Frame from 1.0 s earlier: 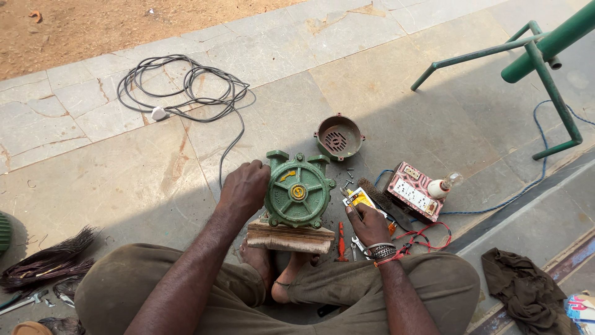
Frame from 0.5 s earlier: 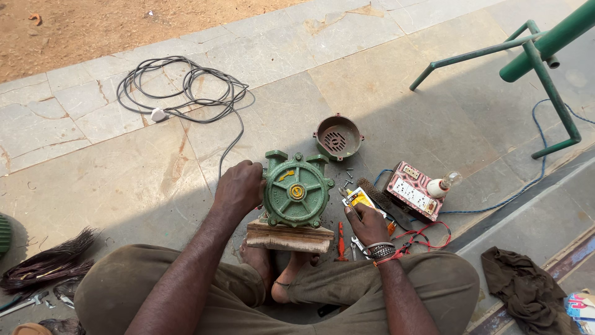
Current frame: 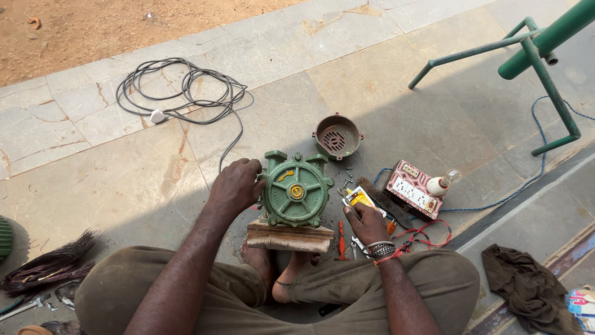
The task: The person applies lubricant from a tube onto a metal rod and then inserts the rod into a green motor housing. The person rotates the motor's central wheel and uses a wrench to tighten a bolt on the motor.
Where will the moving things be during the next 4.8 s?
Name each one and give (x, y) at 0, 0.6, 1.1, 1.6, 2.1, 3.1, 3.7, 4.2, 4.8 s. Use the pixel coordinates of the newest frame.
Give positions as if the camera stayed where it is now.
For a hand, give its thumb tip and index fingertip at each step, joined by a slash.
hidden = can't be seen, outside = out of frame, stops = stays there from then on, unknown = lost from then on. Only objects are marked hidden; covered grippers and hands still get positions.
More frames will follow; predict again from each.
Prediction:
silver wrench: (353, 210) (353, 211) (342, 222) (343, 219) (318, 254) (342, 164) (347, 171) (356, 188) (346, 174)
left hand: (263, 185)/(257, 176) (264, 184)/(259, 180) (288, 206)/(293, 188) (307, 228)/(319, 210) (302, 230)/(320, 206) (321, 218)/(318, 176) (321, 217)/(315, 173) (321, 216)/(314, 169) (321, 215)/(314, 168)
right hand: (346, 208)/(353, 218) (346, 208)/(353, 218) (346, 220)/(346, 219) (335, 221)/(337, 217) (319, 253)/(313, 255) (334, 166)/(343, 162) (333, 171)/(345, 171) (352, 190)/(351, 193) (339, 176)/(344, 173)

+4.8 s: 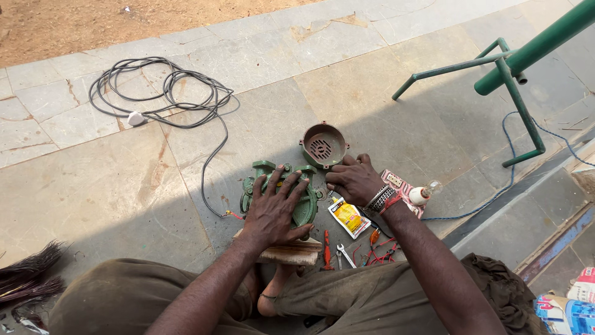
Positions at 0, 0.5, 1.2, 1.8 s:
silver wrench: (335, 186) (346, 198) (291, 148) (297, 157)
left hand: (310, 228)/(304, 180) (310, 219)/(293, 173) (299, 192)/(278, 166) (298, 193)/(277, 167)
right hand: (328, 188)/(333, 185) (342, 199)/(344, 202) (283, 153)/(300, 148) (280, 153)/(297, 154)

